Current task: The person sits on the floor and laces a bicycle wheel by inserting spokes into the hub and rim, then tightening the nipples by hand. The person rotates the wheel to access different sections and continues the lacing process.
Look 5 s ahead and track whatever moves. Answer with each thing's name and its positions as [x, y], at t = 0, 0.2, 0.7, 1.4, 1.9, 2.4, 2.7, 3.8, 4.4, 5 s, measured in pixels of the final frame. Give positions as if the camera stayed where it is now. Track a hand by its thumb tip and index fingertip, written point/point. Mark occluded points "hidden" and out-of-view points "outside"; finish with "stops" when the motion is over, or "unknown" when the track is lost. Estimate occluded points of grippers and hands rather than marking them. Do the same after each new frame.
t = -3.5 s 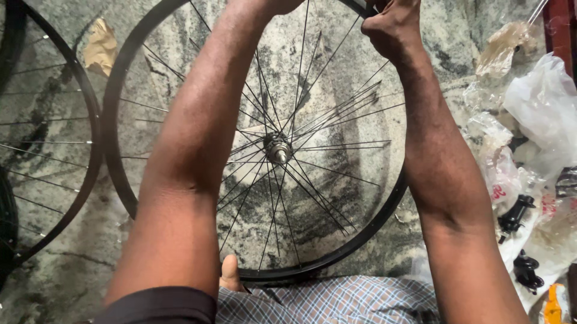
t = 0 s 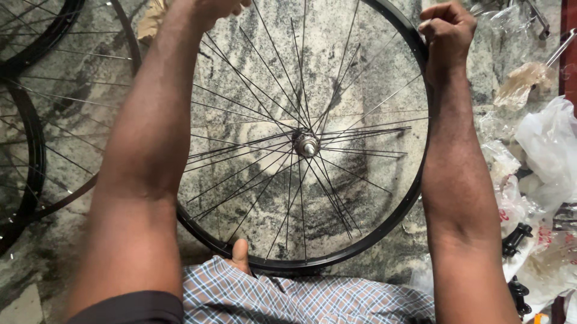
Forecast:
partly laced black bicycle wheel: [306, 143] [305, 143] [303, 140] [304, 142] [302, 140] [298, 139] [293, 135] [292, 135] [300, 141] [303, 139]
right hand: [425, 25]/[425, 17] [424, 30]/[425, 21] [425, 27]/[426, 18] [422, 27]/[422, 17] [418, 26]/[419, 16] [428, 28]/[429, 22] [248, 113]/[245, 102] [214, 109]/[217, 98] [224, 112]/[226, 104] [232, 128]/[234, 121]

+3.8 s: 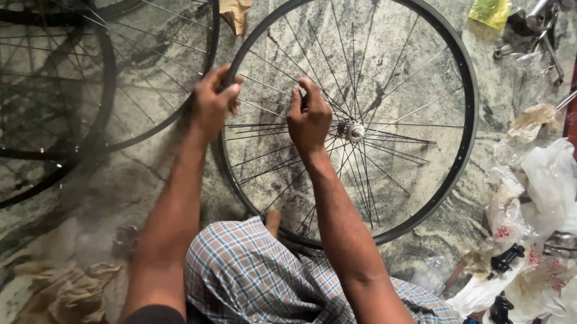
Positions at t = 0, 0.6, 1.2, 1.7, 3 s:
partly laced black bicycle wheel: [352, 128] [357, 135] [360, 133] [356, 137] [363, 130]
left hand: [236, 89]/[235, 66] [237, 118]/[231, 95] [238, 163]/[231, 144] [231, 120]/[223, 106] [256, 67]/[256, 42]
right hand: [294, 89]/[300, 79] [305, 93]/[310, 87] [312, 108]/[315, 103] [366, 228]/[365, 219] [304, 82]/[301, 78]

